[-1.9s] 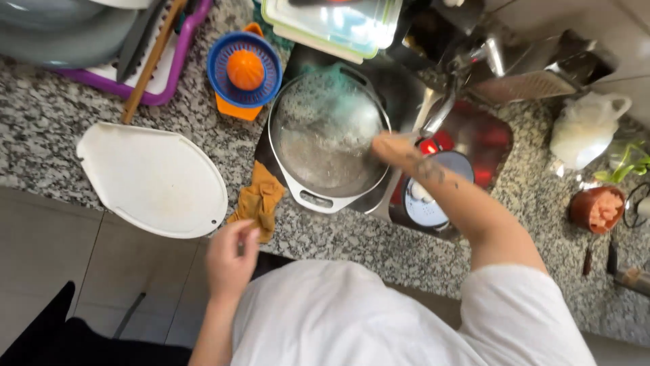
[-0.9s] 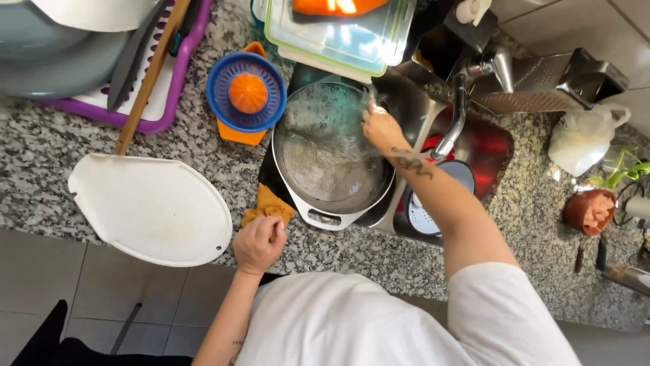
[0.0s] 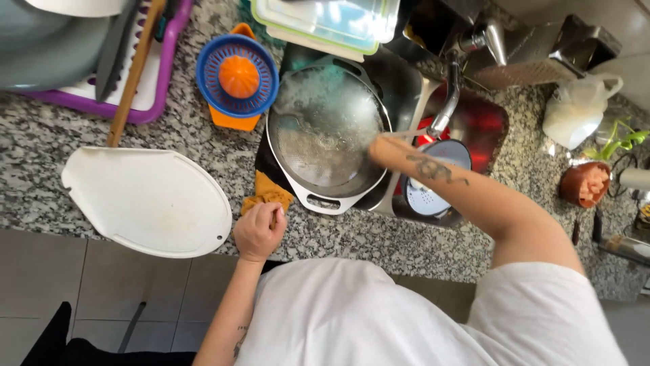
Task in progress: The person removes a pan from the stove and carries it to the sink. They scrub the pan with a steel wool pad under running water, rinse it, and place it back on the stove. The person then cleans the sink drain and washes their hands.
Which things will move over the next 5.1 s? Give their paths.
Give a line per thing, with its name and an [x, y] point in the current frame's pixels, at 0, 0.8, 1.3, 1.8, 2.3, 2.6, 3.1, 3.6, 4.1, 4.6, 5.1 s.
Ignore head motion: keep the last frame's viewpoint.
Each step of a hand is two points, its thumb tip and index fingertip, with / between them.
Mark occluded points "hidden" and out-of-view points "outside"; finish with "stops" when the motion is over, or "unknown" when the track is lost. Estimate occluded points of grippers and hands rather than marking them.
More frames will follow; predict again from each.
steel wool pad: hidden [367, 162] [354, 178] [305, 89] [335, 89] [348, 88] [348, 88] [290, 157] [283, 152] [365, 98] [297, 164]
right hand: [371, 151]/[373, 157] [373, 167]/[370, 168] [355, 184]/[343, 186] [297, 83]/[299, 78] [319, 81]/[328, 79] [338, 83]/[343, 87] [326, 96]/[332, 90] [289, 163]/[280, 159] [285, 162]/[278, 149] [356, 114]/[356, 114] [300, 167]/[293, 158]

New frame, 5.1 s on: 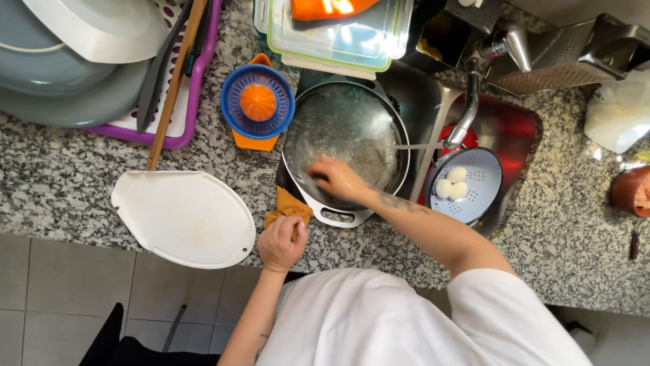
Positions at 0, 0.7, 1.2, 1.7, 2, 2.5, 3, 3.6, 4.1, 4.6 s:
two-handled metal pan: [345, 146] [345, 146] [345, 146] [345, 146] [345, 146] [345, 146] [345, 146] [344, 142] [357, 157] [348, 162]
orange cloth: [289, 207] [289, 207] [292, 213] [305, 244] [391, 268] [462, 264] [371, 240] [362, 222] [396, 213] [411, 219]
steel wool pad: [315, 177] [303, 136] hidden hidden hidden hidden hidden hidden [399, 101] [399, 101]
left hand: [300, 221]/[299, 220] [301, 222]/[299, 221] [306, 228]/[301, 224] [306, 272]/[304, 258] [390, 286]/[389, 271] [430, 305]/[428, 283] [314, 295]/[316, 282] [313, 295]/[314, 283] [314, 297]/[316, 284] [320, 277]/[321, 267]
right hand: [318, 179]/[311, 171] [304, 145]/[298, 136] [415, 148]/[409, 148] [411, 167]/[412, 161] [438, 219]/[441, 225] [467, 276]/[477, 268] [355, 244]/[360, 240] [337, 226]/[338, 222] [378, 229]/[383, 227] [407, 240]/[405, 233]

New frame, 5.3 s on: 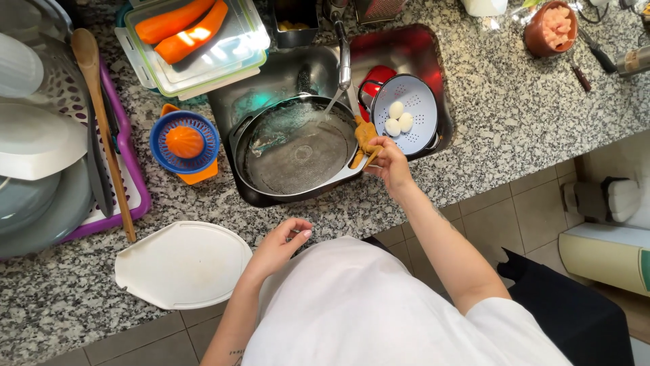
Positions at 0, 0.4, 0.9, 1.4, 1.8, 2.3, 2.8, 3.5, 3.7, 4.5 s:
two-handled metal pan: [298, 146] [290, 131] [292, 136] [292, 139] [301, 150] [349, 144] [369, 133] [381, 124] [383, 125] [546, 179]
orange cloth: [366, 140] [356, 143] [359, 143] [356, 152] [367, 171] [418, 159] [440, 107] [421, 70] [420, 71] outside
left hand: [308, 231]/[310, 227] [301, 234]/[302, 229] [298, 234]/[300, 229] [297, 236]/[299, 230] [301, 246]/[301, 239] [310, 258]/[311, 250] [290, 276]/[293, 266] [271, 292]/[279, 282] [272, 293]/[280, 283] [393, 274]/[394, 272]
right hand: [378, 151]/[371, 143] [342, 147]/[350, 149] [354, 151]/[356, 149] [350, 156]/[353, 154] [357, 171]/[357, 167] [406, 162]/[410, 157] [423, 112]/[428, 105] [419, 89]/[441, 94] [421, 91]/[446, 99] outside

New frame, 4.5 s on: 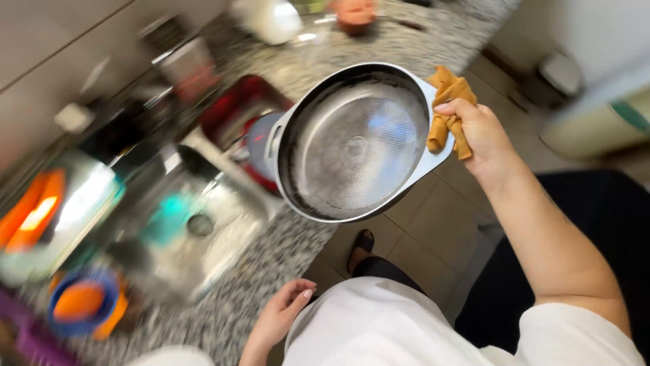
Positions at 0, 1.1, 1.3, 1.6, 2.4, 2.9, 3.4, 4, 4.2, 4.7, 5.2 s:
two-handled metal pan: [353, 143] outside outside outside outside outside hidden hidden hidden hidden hidden
orange cloth: [450, 107] outside outside outside outside outside [458, 42] [382, 108] [353, 151] [260, 248] [221, 236]
left hand: [309, 291]/[316, 288] [536, 11]/[531, 23] outside/[534, 0] outside outside outside [624, 98]/[611, 102] [519, 160]/[507, 163] [484, 186]/[473, 185] [379, 302]/[374, 295] [287, 326]/[289, 318]
right hand: [442, 111]/[442, 109] outside outside outside outside outside [538, 18]/[522, 20] [430, 114]/[408, 112] [404, 155]/[384, 162] [290, 279]/[262, 284] [223, 245]/[205, 241]

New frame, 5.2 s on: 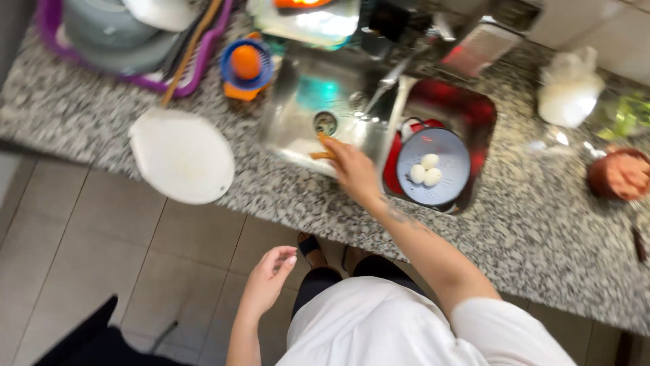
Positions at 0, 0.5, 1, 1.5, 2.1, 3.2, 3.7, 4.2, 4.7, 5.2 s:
orange cloth: [327, 148] [532, 197] stops
bunch of food scraps: [325, 123] [325, 123] [325, 123] [325, 123] [324, 123] [354, 143] [359, 157] [360, 152] [351, 157] [358, 157]
left hand: [293, 258]/[297, 254] [438, 78]/[457, 38] [410, 150]/[422, 141] [327, 130]/[321, 121] [326, 135]/[324, 126] [353, 149]/[352, 142] [323, 125]/[325, 117] [325, 113]/[326, 111] [329, 122]/[329, 121] [329, 121]/[326, 122]
right hand: [334, 160]/[331, 143] [513, 190]/[538, 171] [475, 205]/[493, 190] [436, 203]/[479, 189] [437, 202]/[480, 188] [357, 115]/[348, 131] [359, 137]/[348, 148] [363, 132]/[351, 140] [350, 138]/[343, 145] [361, 139]/[349, 146]

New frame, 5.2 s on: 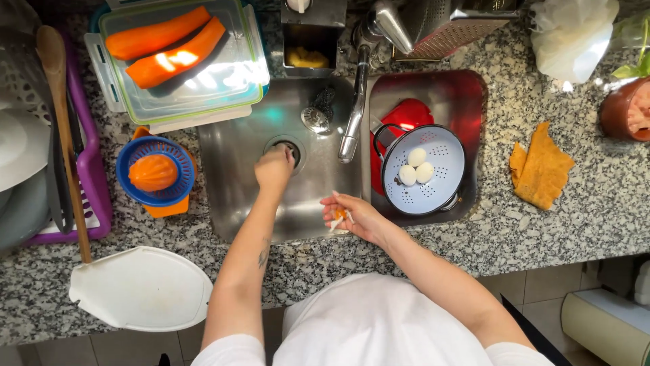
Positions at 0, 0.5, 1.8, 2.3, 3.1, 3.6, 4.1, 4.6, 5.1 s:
bunch of food scraps: [339, 217] [344, 205] [363, 216] [378, 249] outside outside outside outside outside
left hand: [288, 156]/[285, 158] [324, 139]/[314, 124] [321, 149]/[313, 149] [392, 265]/[393, 259] outside [642, 344]/[636, 341] outside outside outside
right hand: [334, 192]/[324, 202] [339, 180]/[332, 188] [357, 190]/[347, 196] [376, 226]/[368, 228] outside outside outside outside outside

